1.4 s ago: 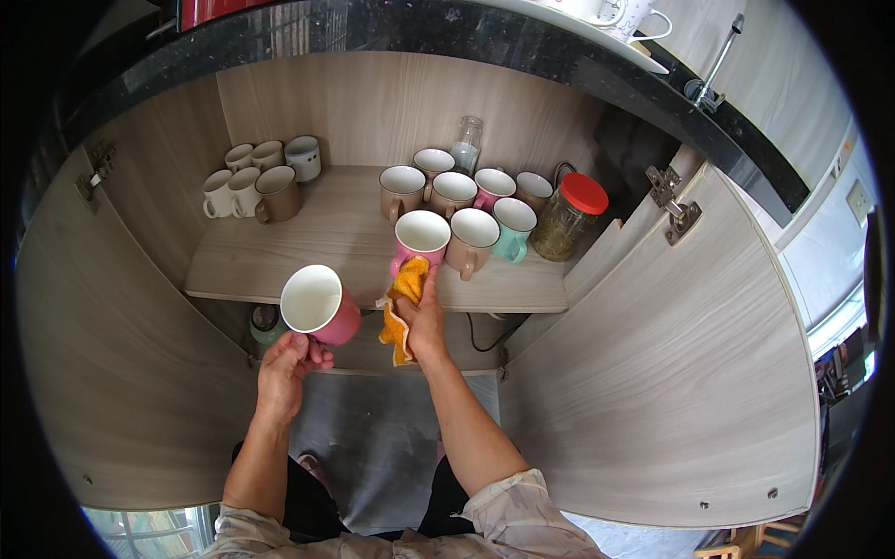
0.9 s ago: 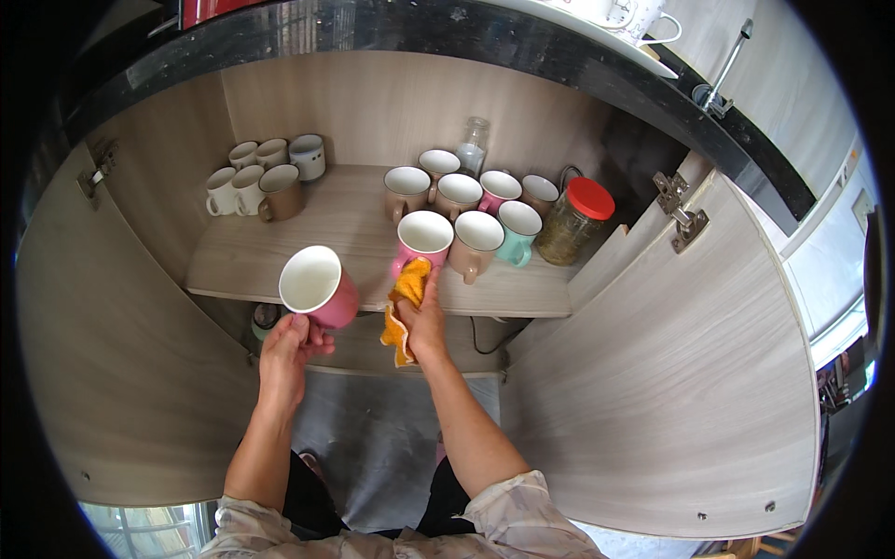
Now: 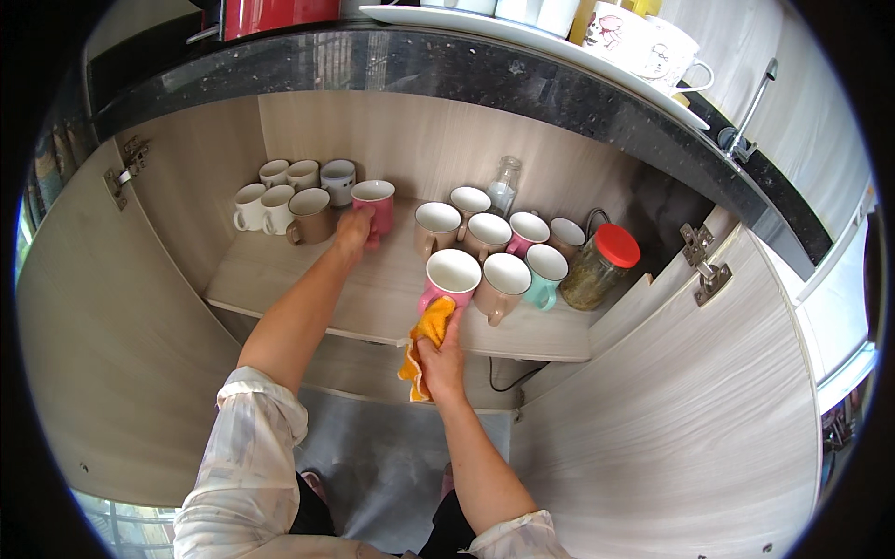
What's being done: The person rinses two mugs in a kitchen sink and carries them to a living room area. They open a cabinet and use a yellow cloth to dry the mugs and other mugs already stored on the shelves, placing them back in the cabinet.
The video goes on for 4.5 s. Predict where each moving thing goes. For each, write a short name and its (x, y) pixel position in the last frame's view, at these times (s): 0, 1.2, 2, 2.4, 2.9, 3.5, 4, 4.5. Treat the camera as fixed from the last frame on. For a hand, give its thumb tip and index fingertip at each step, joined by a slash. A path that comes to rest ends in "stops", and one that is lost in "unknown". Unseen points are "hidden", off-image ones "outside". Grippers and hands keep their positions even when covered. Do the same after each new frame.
pink mug: (452, 279) (449, 280) (362, 416) (380, 449) (355, 462) (359, 454) (358, 451) (367, 463)
yellow cloth: (425, 342) (439, 347) (420, 417) (396, 483) (388, 457) (364, 497) (386, 441) (389, 460)
left hand: (372, 208)/(376, 218) (427, 300)/(421, 294) (339, 380)/(329, 368) (377, 449)/(369, 435) (385, 420)/(376, 430) (348, 425)/(342, 423) (357, 399)/(350, 408) (370, 418)/(365, 417)
right hand: (427, 340)/(462, 308) (440, 351)/(469, 322) (427, 404)/(412, 384) (364, 447)/(357, 438) (353, 486)/(351, 474) (332, 453)/(326, 437) (340, 470)/(336, 463) (328, 469)/(323, 458)

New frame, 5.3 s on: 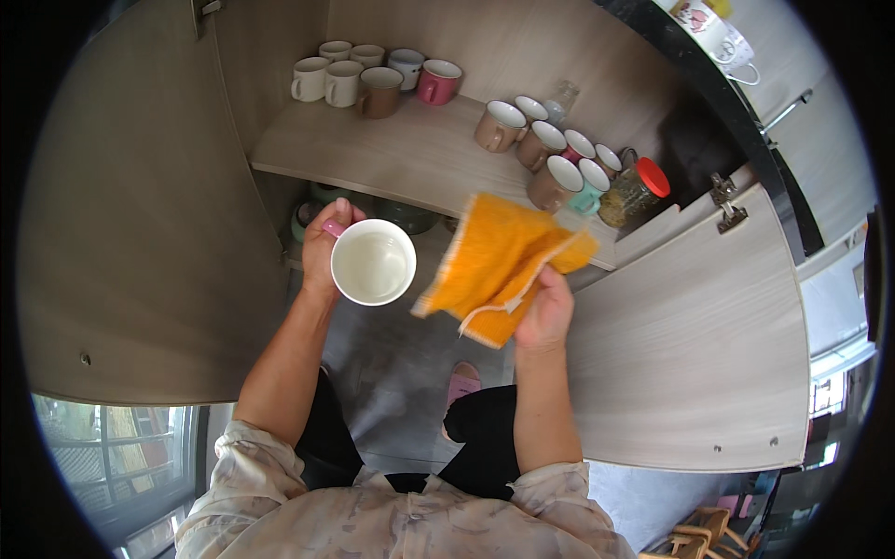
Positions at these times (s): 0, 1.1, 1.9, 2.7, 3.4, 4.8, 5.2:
pink mug: (372, 261) (417, 273) (405, 289) (433, 282) (469, 263) (468, 101) (476, 94)
yellow cloth: (496, 266) (413, 331) (464, 273) (415, 329) (463, 310) (452, 281) (456, 277)
left hand: (346, 201)/(363, 223) (408, 237)/(399, 238) (394, 228)/(392, 247) (392, 230)/(393, 233) (428, 235)/(421, 264) (453, 99)/(458, 115) (460, 94)/(457, 104)
right hand: (540, 267)/(525, 237) (404, 288)/(393, 289) (462, 268)/(454, 260) (448, 264)/(424, 261) (497, 242)/(473, 242) (466, 256)/(443, 258) (470, 251)/(444, 252)

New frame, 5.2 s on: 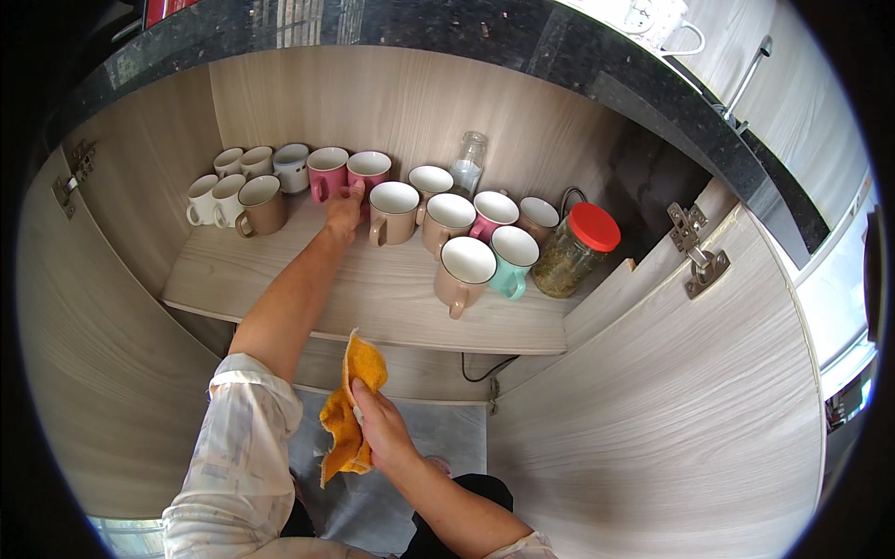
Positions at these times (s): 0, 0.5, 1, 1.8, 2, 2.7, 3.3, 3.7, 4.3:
beige mug: (393, 212) (384, 208) (309, 309) (307, 421) (250, 385) (282, 431) (280, 483) (318, 483) (299, 476)
yellow cloth: (350, 408) (345, 413) (385, 394) (350, 410) (251, 435) (341, 413) (352, 476) (365, 515) (351, 509)
left hand: (350, 179)/(354, 189) (372, 225)/(363, 222) (263, 276)/(260, 258) (260, 371)/(285, 376) (261, 363)/(279, 358) (229, 379)/(245, 393) (305, 461)/(277, 441) (331, 431)/(327, 439) (301, 417)/(297, 424)
right hand: (356, 380)/(337, 380) (361, 383)/(342, 382) (421, 377)/(388, 358) (358, 399)/(334, 380) (260, 436)/(268, 415) (333, 399)/(301, 381) (338, 444)/(320, 426) (317, 478)/(316, 473) (310, 485)/(296, 478)

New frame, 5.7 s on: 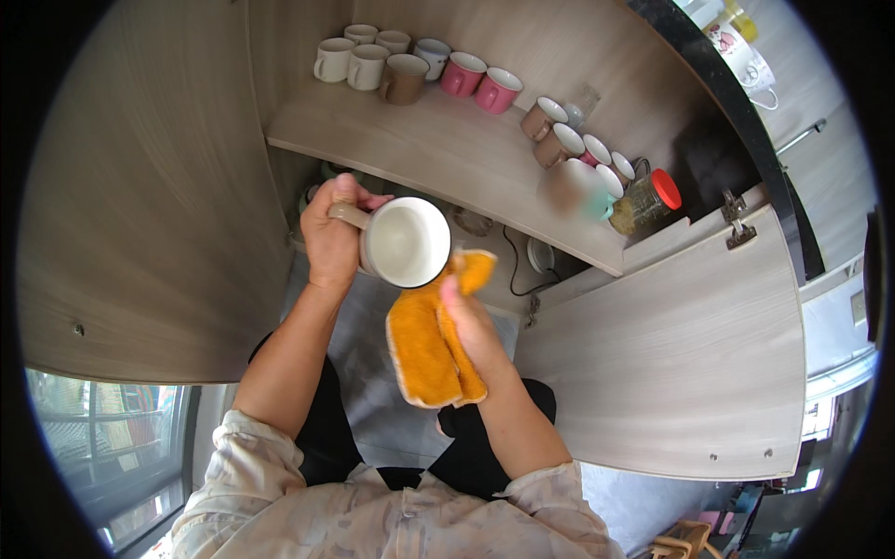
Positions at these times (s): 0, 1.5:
beige mug: (404, 242) (472, 137)
yellow cloth: (435, 335) (501, 297)
left hand: (355, 183)/(370, 204) (442, 140)/(446, 157)
right hand: (456, 275)/(420, 273) (534, 258)/(496, 259)

